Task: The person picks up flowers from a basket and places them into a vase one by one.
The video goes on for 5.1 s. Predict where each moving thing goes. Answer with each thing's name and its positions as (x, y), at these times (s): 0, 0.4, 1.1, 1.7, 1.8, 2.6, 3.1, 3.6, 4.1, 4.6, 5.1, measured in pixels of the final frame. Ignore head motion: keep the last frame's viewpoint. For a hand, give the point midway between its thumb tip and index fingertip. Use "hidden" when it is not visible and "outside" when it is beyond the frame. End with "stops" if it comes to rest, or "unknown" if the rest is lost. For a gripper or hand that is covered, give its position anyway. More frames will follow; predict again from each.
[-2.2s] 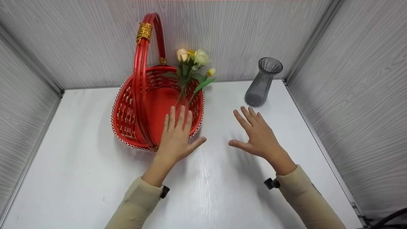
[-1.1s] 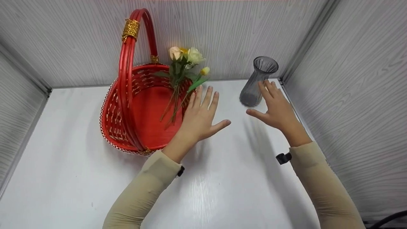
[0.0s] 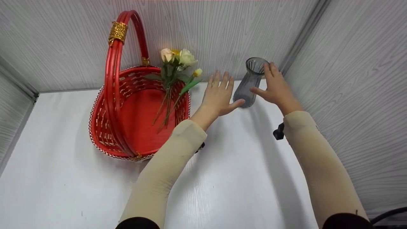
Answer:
gray glass vase: (249, 83) (249, 83) (254, 83) (255, 82) (255, 82) (246, 84) (238, 89) (234, 90) (230, 92) (228, 95) (226, 98)
right hand: (256, 74) (257, 72) (261, 68) (262, 67) unknown

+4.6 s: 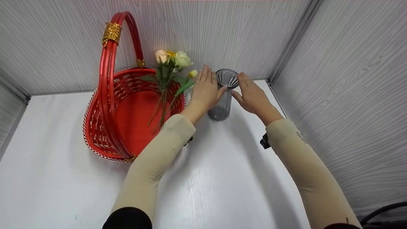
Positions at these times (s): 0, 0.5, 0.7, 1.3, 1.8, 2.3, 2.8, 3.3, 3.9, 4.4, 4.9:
gray glass vase: (224, 96) (221, 99) (220, 99) (218, 102) (215, 105) (212, 107) (210, 107) stops
left hand: (217, 77) (215, 79) (214, 80) (210, 83) (207, 86) (204, 89) (192, 99) (130, 132) (105, 131) (112, 135) (117, 135)
right hand: (233, 80) (231, 84) (229, 85) (227, 88) (224, 91) (222, 91) (222, 91) (221, 91) (221, 92) (223, 91) (225, 91)

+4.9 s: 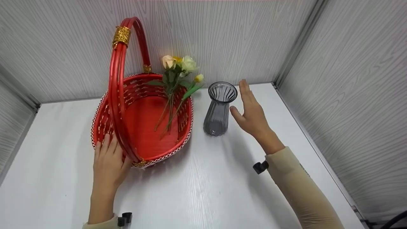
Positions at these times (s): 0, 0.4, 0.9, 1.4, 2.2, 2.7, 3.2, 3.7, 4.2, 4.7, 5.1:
yellow-white tulip: (187, 95) (187, 95) (187, 95) (187, 95) (183, 96) (182, 96) (181, 97) (179, 100) (177, 94) stops
right hand: (233, 92) (206, 99) (180, 101) (182, 102) (176, 103) (173, 103) (173, 101) (168, 102) (169, 99) stops

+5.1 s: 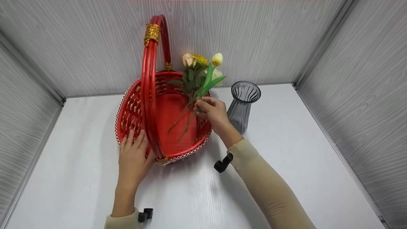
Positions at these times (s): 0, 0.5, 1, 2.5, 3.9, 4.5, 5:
yellow-white tulip: (203, 93) (206, 88) (209, 84) (246, 62) (283, 52) (264, 58) (256, 66)
right hand: (195, 98) (199, 95) (204, 89) (239, 69) (272, 55) (256, 64) (250, 71)

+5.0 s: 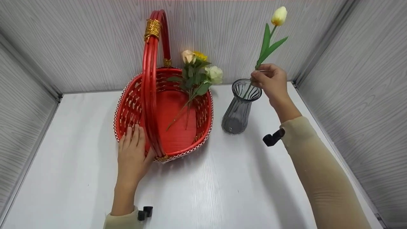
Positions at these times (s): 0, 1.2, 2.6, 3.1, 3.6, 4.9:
yellow-white tulip: (259, 64) (250, 72) (243, 87) stops
right hand: (251, 69) (245, 79) (233, 84) (205, 93) (189, 98) (177, 99)

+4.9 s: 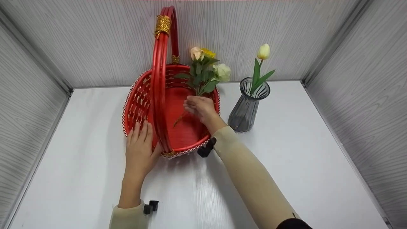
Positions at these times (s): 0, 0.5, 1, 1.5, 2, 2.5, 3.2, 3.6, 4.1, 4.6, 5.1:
white rose with leafy stem: (203, 90) (203, 90) (203, 90) (203, 90) (203, 90) (203, 90) (203, 91) (202, 90) (192, 88) (189, 86) (187, 84)

